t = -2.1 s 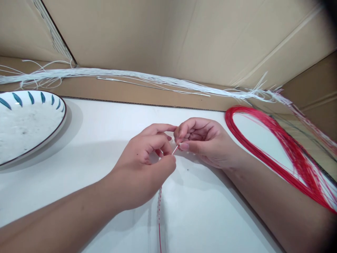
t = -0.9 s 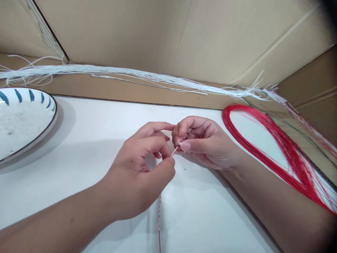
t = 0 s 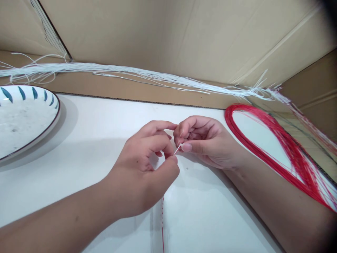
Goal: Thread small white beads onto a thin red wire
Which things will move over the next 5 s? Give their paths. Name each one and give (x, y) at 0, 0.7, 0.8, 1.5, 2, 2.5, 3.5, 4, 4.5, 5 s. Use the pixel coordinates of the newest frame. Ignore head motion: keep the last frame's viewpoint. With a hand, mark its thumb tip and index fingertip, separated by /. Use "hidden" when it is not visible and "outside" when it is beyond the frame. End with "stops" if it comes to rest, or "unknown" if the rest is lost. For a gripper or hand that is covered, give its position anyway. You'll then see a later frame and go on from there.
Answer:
thin red wire strung with beads: (163, 207) (162, 208) (162, 208) (161, 206) (158, 206) (158, 204) (172, 192) (173, 190) stops
left hand: (171, 157)/(172, 171) (171, 158)/(172, 170) (172, 159)/(171, 170) (171, 156)/(169, 171) (174, 150)/(169, 171) (173, 151)/(169, 172) (178, 146)/(177, 159) (182, 143)/(176, 159) (182, 140)/(177, 151) (178, 152)/(173, 166)
right hand: (179, 149)/(185, 138) (180, 149)/(186, 139) (179, 149)/(185, 139) (176, 157)/(182, 146) (178, 156)/(182, 143) (177, 150)/(181, 143) (178, 145)/(181, 128) (179, 144)/(175, 124) (179, 141)/(179, 124) (180, 127)/(184, 129)

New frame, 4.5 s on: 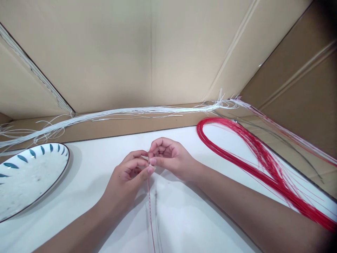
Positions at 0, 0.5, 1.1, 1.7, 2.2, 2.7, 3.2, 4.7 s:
thin red wire strung with beads: (150, 200) (152, 202) (145, 199) (144, 200) (141, 205) (143, 206) (143, 206) (143, 212)
small white bead: hidden hidden hidden hidden (152, 158) (150, 158) (149, 160) (147, 165)
left hand: (154, 163)/(155, 172) (155, 172)/(154, 184) (149, 164)/(150, 179) (149, 166)/(149, 180) (149, 169)/(147, 183) (149, 170)/(147, 184) (149, 170)/(148, 183) (150, 170)/(146, 186)
right hand: (148, 166)/(151, 153) (153, 154)/(155, 155) (157, 151)/(156, 146) (164, 164)/(162, 166) (150, 157)/(151, 161) (149, 156)/(151, 162) (148, 159)/(150, 162) (147, 164)/(147, 165)

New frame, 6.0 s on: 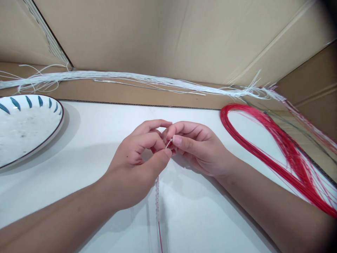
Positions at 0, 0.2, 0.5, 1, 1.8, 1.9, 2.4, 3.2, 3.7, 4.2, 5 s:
thin red wire strung with beads: (157, 197) (157, 197) (156, 197) (160, 196) (161, 189) (161, 190) (160, 191) (160, 196) stops
left hand: (167, 148)/(161, 166) (167, 149)/(161, 167) (167, 148)/(161, 166) (170, 149)/(166, 165) (171, 144)/(162, 161) (171, 145)/(160, 162) (170, 145)/(159, 163) (172, 152)/(163, 166) stops
right hand: (171, 137)/(169, 142) (172, 138)/(169, 140) (171, 139)/(168, 143) (171, 139)/(173, 145) (178, 133)/(179, 133) (183, 139)/(186, 139) (191, 152)/(192, 153) (176, 140)/(177, 138) (175, 141)/(175, 139) (174, 143)/(174, 138) (173, 144)/(174, 140)

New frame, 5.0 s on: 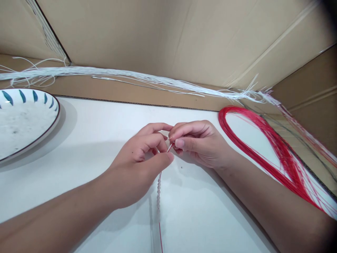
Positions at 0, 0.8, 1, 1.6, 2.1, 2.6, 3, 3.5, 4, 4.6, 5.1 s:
thin red wire strung with beads: (158, 197) (159, 197) (159, 197) (158, 197) (164, 195) (166, 195) (173, 185) (162, 185) (163, 185) (160, 189) (161, 193)
left hand: (171, 152)/(160, 167) (171, 151)/(162, 167) (171, 152)/(164, 168) (171, 152)/(163, 168) (175, 150)/(168, 165) (181, 149)/(167, 163) (177, 150)/(171, 158) (170, 147)/(162, 162) (172, 149)/(161, 165) (168, 152)/(160, 167) (169, 151)/(159, 164)
right hand: (173, 145)/(173, 140) (172, 146)/(172, 142) (171, 147)/(172, 135) (170, 151)/(172, 136) (173, 145)/(172, 131) (175, 148)/(173, 128) (177, 140)/(178, 123) (185, 151)/(184, 146) (181, 141)/(182, 140) (179, 132)/(173, 134) (175, 135)/(172, 138)

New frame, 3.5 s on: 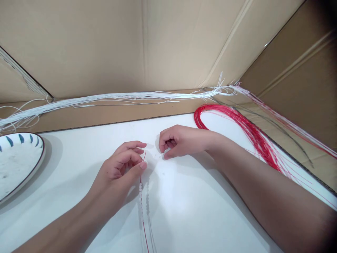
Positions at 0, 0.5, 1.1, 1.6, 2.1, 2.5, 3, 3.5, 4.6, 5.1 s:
thin red wire strung with beads: (141, 195) (141, 196) (137, 200) (138, 204) (137, 204) (136, 205) (136, 206) stops
left hand: (146, 160)/(141, 175) (146, 161)/(139, 178) (143, 165)/(137, 181) (144, 164)/(135, 178) (144, 165)/(137, 181) stops
right hand: (166, 158)/(165, 154) (158, 151)/(160, 149) (145, 147)/(143, 149) (140, 151)/(142, 153) (140, 153)/(143, 155) (140, 155)/(143, 156) (142, 155)/(140, 158) (145, 162)/(143, 157) stops

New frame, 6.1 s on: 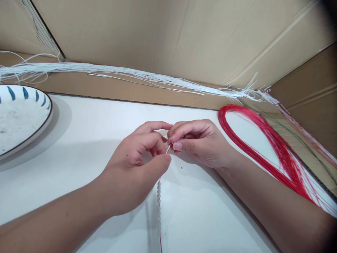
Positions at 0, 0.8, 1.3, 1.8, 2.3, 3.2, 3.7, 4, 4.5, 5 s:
thin red wire strung with beads: (159, 201) (158, 202) (158, 203) (158, 203) (159, 203) (157, 203) (162, 196) (165, 188) (165, 178) (158, 176)
left hand: (166, 153)/(158, 169) (167, 154)/(160, 169) (166, 156)/(159, 170) (165, 155)/(159, 169) (167, 153)/(163, 169) (167, 155)/(162, 171) (170, 151)/(164, 166) (174, 146)/(164, 161) (170, 146)/(163, 163) (165, 147)/(155, 164)
right hand: (171, 148)/(174, 143) (171, 147)/(175, 143) (172, 146)/(174, 142) (172, 147)/(173, 142) (172, 148)/(174, 140) (171, 148)/(172, 140) (173, 144)/(169, 130) (170, 145)/(168, 129) (168, 147)/(164, 129) (179, 154)/(175, 147)

